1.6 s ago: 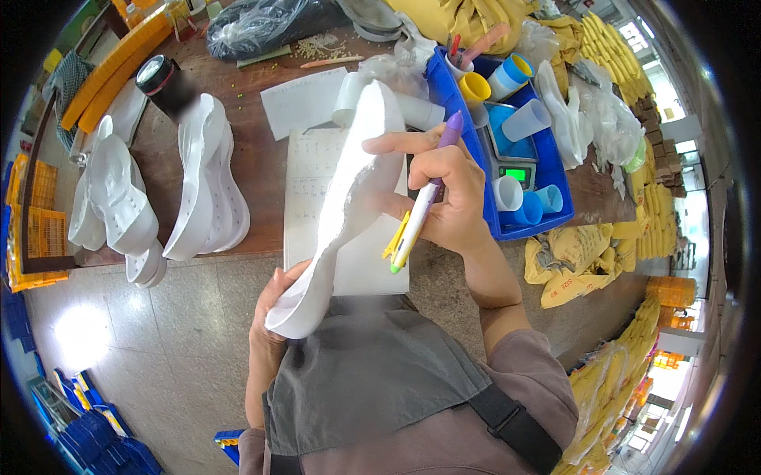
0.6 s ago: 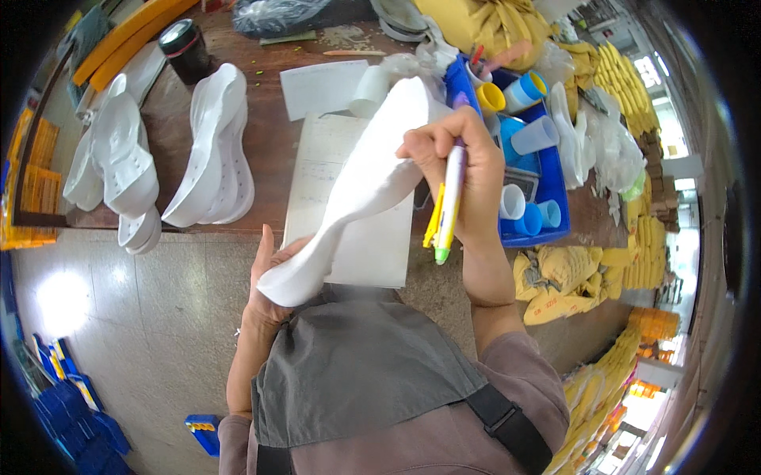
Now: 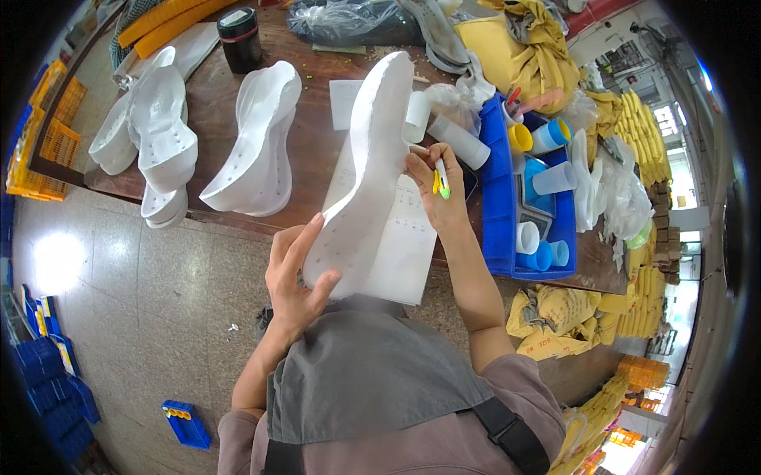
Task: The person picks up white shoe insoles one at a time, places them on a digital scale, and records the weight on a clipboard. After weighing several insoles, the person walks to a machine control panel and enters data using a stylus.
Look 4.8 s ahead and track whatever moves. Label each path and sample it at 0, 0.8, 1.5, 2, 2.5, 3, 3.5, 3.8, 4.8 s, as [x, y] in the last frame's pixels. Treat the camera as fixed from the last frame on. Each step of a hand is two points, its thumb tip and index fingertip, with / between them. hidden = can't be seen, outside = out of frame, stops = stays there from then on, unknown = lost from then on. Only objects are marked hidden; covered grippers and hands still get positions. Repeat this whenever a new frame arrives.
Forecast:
white shoe insole: [371, 178] [244, 113] [244, 113] [244, 113] [244, 113] [244, 113] [244, 113] [244, 113] hidden
ring-bound notepad with handwritten numbers: [402, 237] [402, 237] [402, 237] [402, 237] [402, 237] [402, 237] [372, 199] [364, 225] [28, 332]
purple and white pen with yellow clip: [441, 176] [464, 208] [450, 209] [450, 204] [451, 205] [464, 218] [443, 294] [456, 315] [72, 300]
left hand: [347, 272]/[316, 217] [229, 202]/[196, 174] [339, 236]/[338, 205] [339, 235]/[336, 201] [341, 236]/[337, 203] [338, 237]/[336, 205] [328, 239]/[327, 212] [310, 243]/[321, 239] [64, 374]/[68, 345]
right hand: [409, 160]/[428, 160] [447, 181]/[431, 179] [426, 184]/[429, 196] [426, 182]/[430, 194] [428, 183]/[432, 195] [447, 191]/[446, 202] [431, 275]/[436, 273] [428, 285]/[437, 265] [66, 319]/[81, 303]

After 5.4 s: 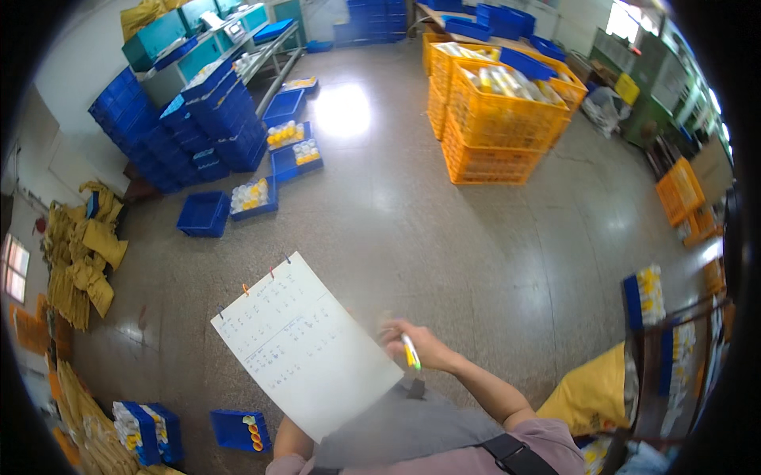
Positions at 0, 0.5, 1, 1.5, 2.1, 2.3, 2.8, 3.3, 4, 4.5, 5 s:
ring-bound notepad with handwritten numbers: [304, 344] [329, 129] [328, 67] [319, 40] [289, 35] [278, 33] [270, 29] [264, 26] [253, 28] stops
purple and white pen with yellow clip: [409, 350] [459, 155] [386, 85] [340, 51] [306, 30] [292, 26] [248, 26] stops
left hand: [298, 337]/[338, 326] [330, 123]/[353, 123] [326, 69]/[339, 68] [314, 41]/[322, 40] [285, 38]/[288, 34] [274, 37]/[276, 34] [262, 37]/[263, 36] [258, 34]/[259, 34] [247, 33]/[249, 34] [245, 34]/[247, 34] [243, 38]/[250, 36]
right hand: [386, 355]/[382, 330] [447, 149]/[451, 150] [384, 86]/[390, 87] [414, 81]/[416, 86] [305, 28]/[305, 32] [290, 25]/[290, 28] [247, 27]/[245, 26] stops

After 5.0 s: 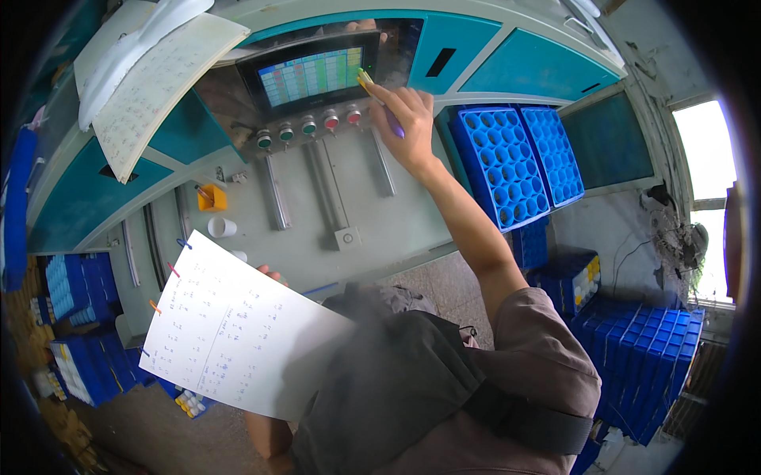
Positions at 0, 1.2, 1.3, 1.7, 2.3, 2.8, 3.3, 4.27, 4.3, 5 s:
right hand: [372, 104]/[367, 86] [412, 319]/[413, 336] [413, 317]/[420, 335] [408, 316]/[421, 336] [410, 319]/[420, 339] [413, 319]/[417, 334] [409, 323]/[413, 343] [410, 320]/[424, 336] [410, 320]/[424, 336] [417, 327]/[417, 338]

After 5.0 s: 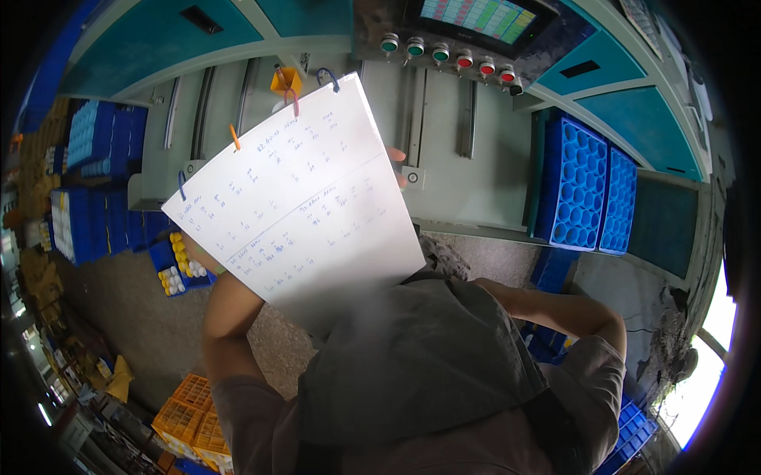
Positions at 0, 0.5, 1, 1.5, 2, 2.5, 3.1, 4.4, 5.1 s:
right hand: [451, 294]/[444, 304] [451, 283]/[450, 306] [448, 287]/[447, 303] [447, 274]/[437, 301] [444, 276]/[434, 298] [442, 276]/[431, 298] [443, 277]/[432, 300] [447, 277]/[451, 288] [490, 74]/[498, 57]

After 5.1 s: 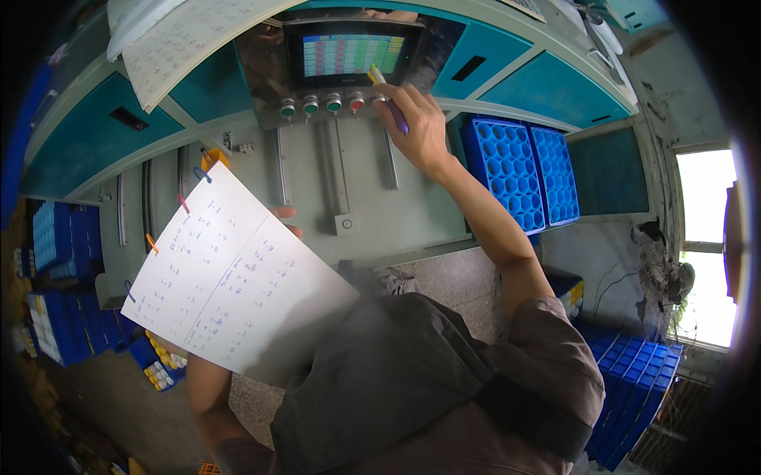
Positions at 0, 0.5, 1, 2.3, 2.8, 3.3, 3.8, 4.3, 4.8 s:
purple and white pen with yellow clip: [389, 100] [392, 94] [379, 89] [381, 86] [380, 85] [379, 102] [443, 402] [493, 434] [539, 441]
right hand: [376, 110]/[378, 91] [381, 101]/[381, 83] [369, 95]/[366, 77] [371, 93]/[368, 73] [372, 94]/[366, 73] [366, 106]/[367, 95] [561, 429]/[536, 440] [580, 433]/[590, 423] [628, 410]/[618, 378]

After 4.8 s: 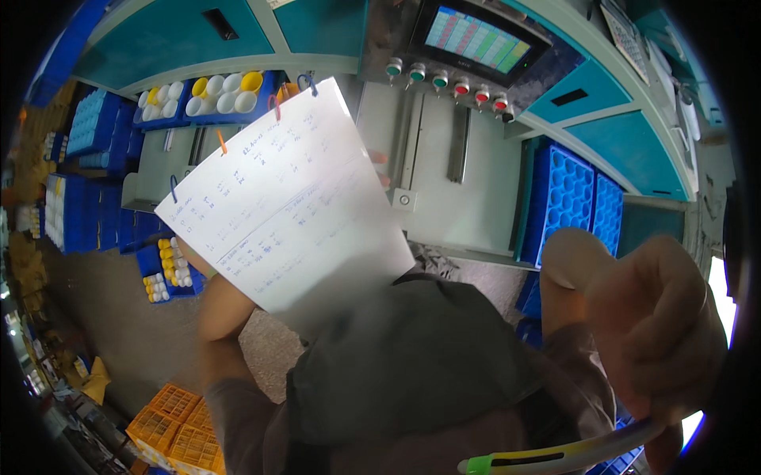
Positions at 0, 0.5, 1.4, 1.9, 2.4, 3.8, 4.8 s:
purple and white pen with yellow clip: [561, 456] [580, 433] [505, 435] [604, 386] [590, 416] [485, 70] [475, 87]
right hand: [639, 443]/[644, 409] [663, 445]/[664, 396] [575, 470]/outside [622, 444]/[618, 471] outside [480, 74]/[484, 51] [467, 89]/[473, 70]

